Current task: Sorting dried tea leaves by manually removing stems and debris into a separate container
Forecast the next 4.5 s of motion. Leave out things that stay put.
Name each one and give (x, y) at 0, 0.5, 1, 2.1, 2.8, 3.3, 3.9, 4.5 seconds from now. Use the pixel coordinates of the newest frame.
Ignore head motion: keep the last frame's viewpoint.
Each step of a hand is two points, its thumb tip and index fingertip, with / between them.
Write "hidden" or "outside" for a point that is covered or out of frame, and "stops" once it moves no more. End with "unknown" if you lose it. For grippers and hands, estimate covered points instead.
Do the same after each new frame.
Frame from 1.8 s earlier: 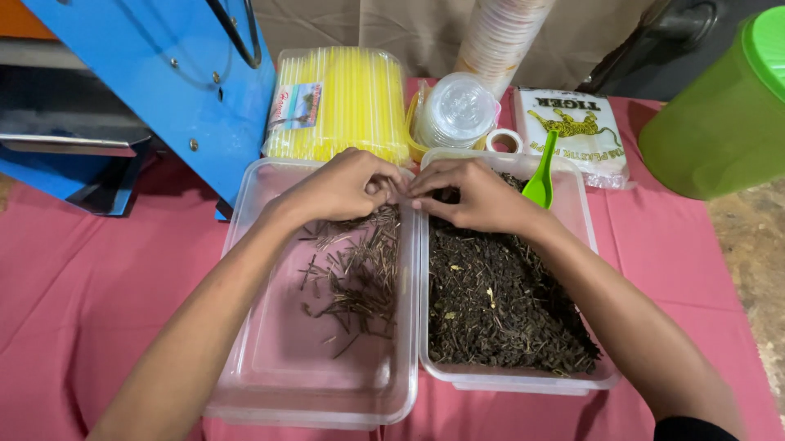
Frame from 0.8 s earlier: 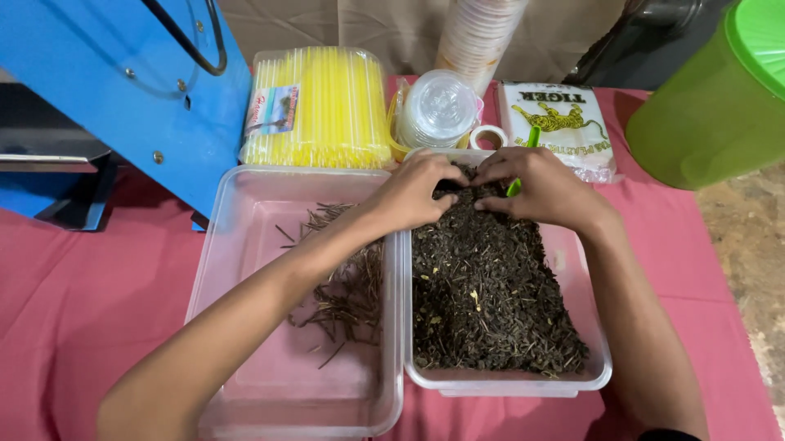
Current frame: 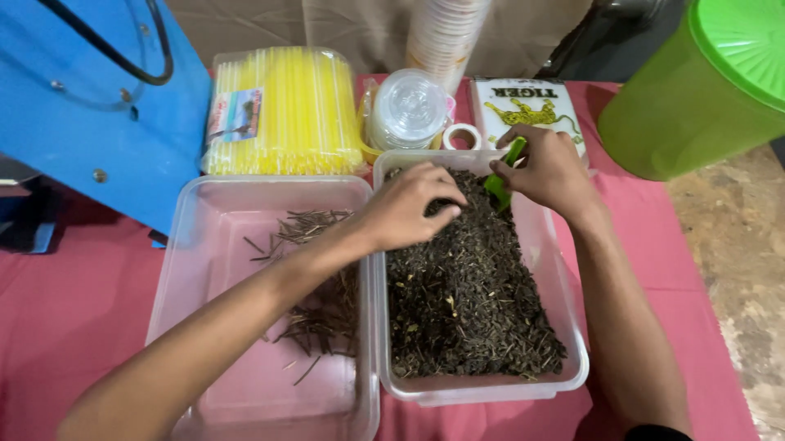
green plastic scoop: (504, 174) (512, 184) (512, 211) (466, 239) (495, 203) (451, 208) (518, 267) (473, 269)
left hand: (452, 214)/(457, 208) (436, 191)/(428, 205) (431, 181)/(422, 200) (414, 195)/(429, 196) (417, 187)/(423, 199) (401, 181)/(420, 175) (410, 195)/(423, 203) (409, 191)/(417, 205)
right hand: (494, 172)/(501, 152) (507, 189)/(503, 178) (501, 224)/(486, 209) (471, 240)/(453, 240) (489, 200)/(482, 199) (452, 224)/(437, 216) (544, 272)/(516, 281) (483, 275)/(471, 286)

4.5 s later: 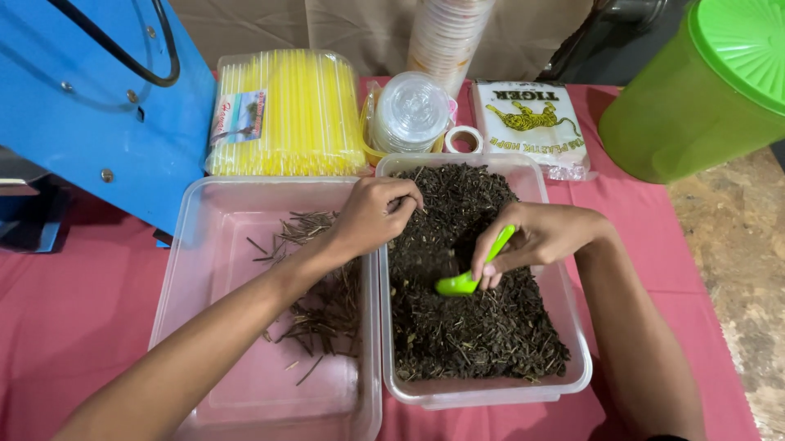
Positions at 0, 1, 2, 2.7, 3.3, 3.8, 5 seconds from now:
green plastic scoop: (476, 268) (516, 156) (513, 172) (521, 170) (487, 175) (475, 185) (494, 183)
left hand: (412, 192)/(419, 206) (412, 200)/(428, 200) (411, 200)/(427, 207) (409, 200)/(432, 174) (408, 201)/(436, 188) (411, 200)/(435, 188) (415, 201)/(430, 203)
right hand: (486, 275)/(473, 286) (517, 160)/(517, 148) (503, 179)/(522, 198) (528, 161)/(538, 171) (481, 174)/(477, 170) (477, 188)/(467, 181) (488, 194)/(498, 199)

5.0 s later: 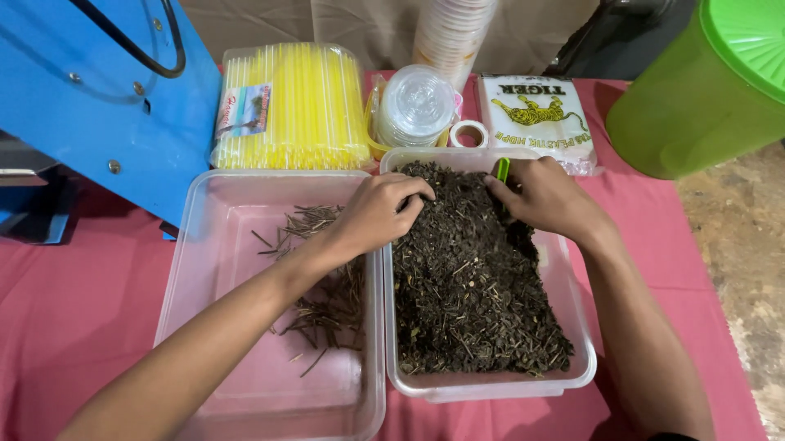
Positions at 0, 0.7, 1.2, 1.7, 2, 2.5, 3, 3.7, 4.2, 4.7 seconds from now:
left hand: (420, 195)/(435, 197) (417, 195)/(438, 187) (418, 196)/(438, 187) (443, 200)/(451, 192) (435, 197)/(445, 190) (426, 181)/(426, 191) (423, 186)/(431, 190) (406, 164)/(418, 173) (399, 154)/(407, 171) (412, 159)/(415, 179)
right hand: (493, 189)/(503, 193) (492, 166)/(494, 133) (454, 211)/(444, 207) (453, 210)/(450, 204) (447, 213)/(444, 201) (491, 213)/(484, 202) (465, 195)/(456, 189) (463, 201)/(459, 198) (397, 231)/(405, 171) (431, 207)/(425, 197)

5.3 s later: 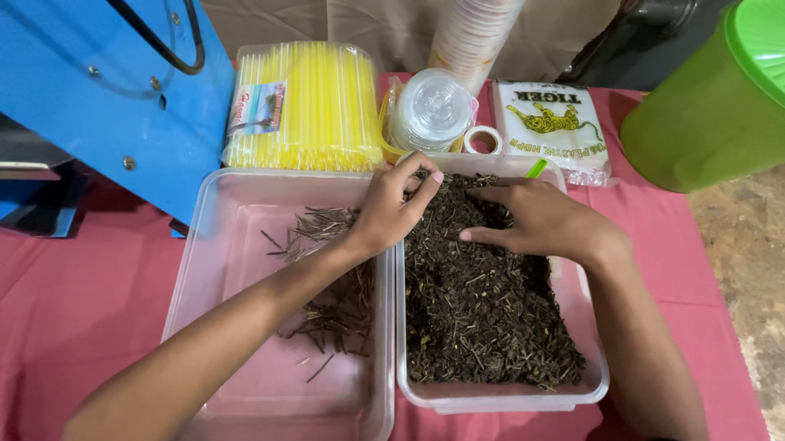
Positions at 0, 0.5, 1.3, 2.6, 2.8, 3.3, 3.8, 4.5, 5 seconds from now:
green plastic scoop: (534, 175) (534, 175) (534, 175) (534, 175) (534, 175) (534, 175) (534, 175) (531, 192) (521, 200)
left hand: (439, 175)/(442, 183) (436, 176)/(440, 178) (437, 173)/(445, 169) (428, 190)/(435, 192) (427, 195)/(434, 193) (434, 206)/(439, 207) (435, 210)/(439, 210) (438, 210)/(443, 198) (446, 232)/(452, 214)
right hand: (462, 239)/(471, 202) (444, 213)/(446, 174) (450, 203)/(444, 193) (450, 213)/(442, 206) (481, 192)/(461, 190) (493, 176)/(468, 173) (473, 195)/(458, 185) (526, 192)/(539, 183) (508, 213)/(504, 208)

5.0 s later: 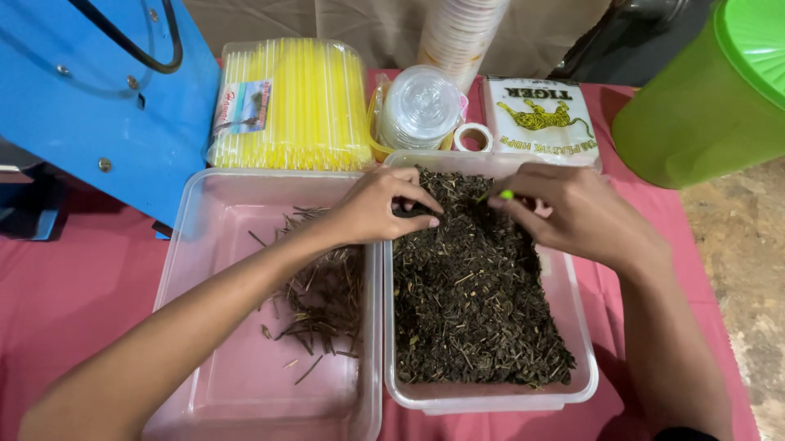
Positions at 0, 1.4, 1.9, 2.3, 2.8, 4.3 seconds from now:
green plastic scoop: (504, 197) (488, 181) (528, 176) (523, 180) (524, 173) (524, 173)
left hand: (435, 230)/(441, 211) (424, 190)/(443, 175) (410, 213)/(438, 195) (410, 222)/(436, 203) (416, 198)/(430, 190) (434, 209)/(437, 198)
right hand: (495, 210)/(491, 205) (503, 180)/(500, 173) (538, 152)/(558, 138) (533, 169)/(546, 150) (477, 250)/(477, 224) (446, 212)/(442, 198)

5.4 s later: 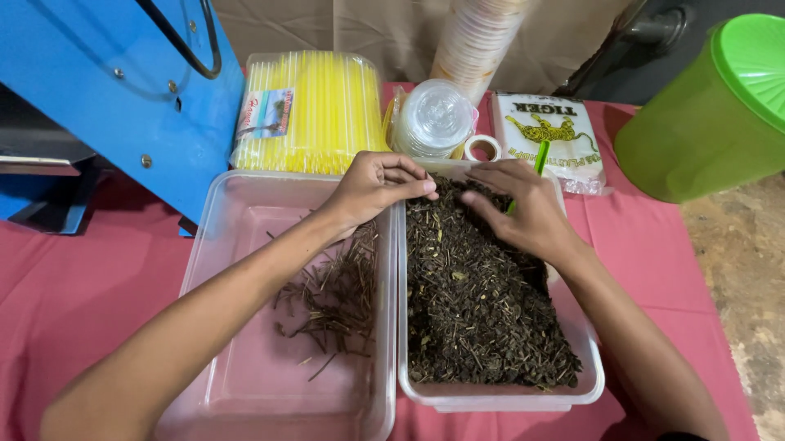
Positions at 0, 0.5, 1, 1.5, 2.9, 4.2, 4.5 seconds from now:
right hand: (463, 199)/(465, 177) (453, 259)/(446, 248) (418, 258)/(423, 200) (425, 223)/(419, 209) (494, 222)/(469, 216) (493, 208)/(483, 199) (499, 208)/(491, 197)

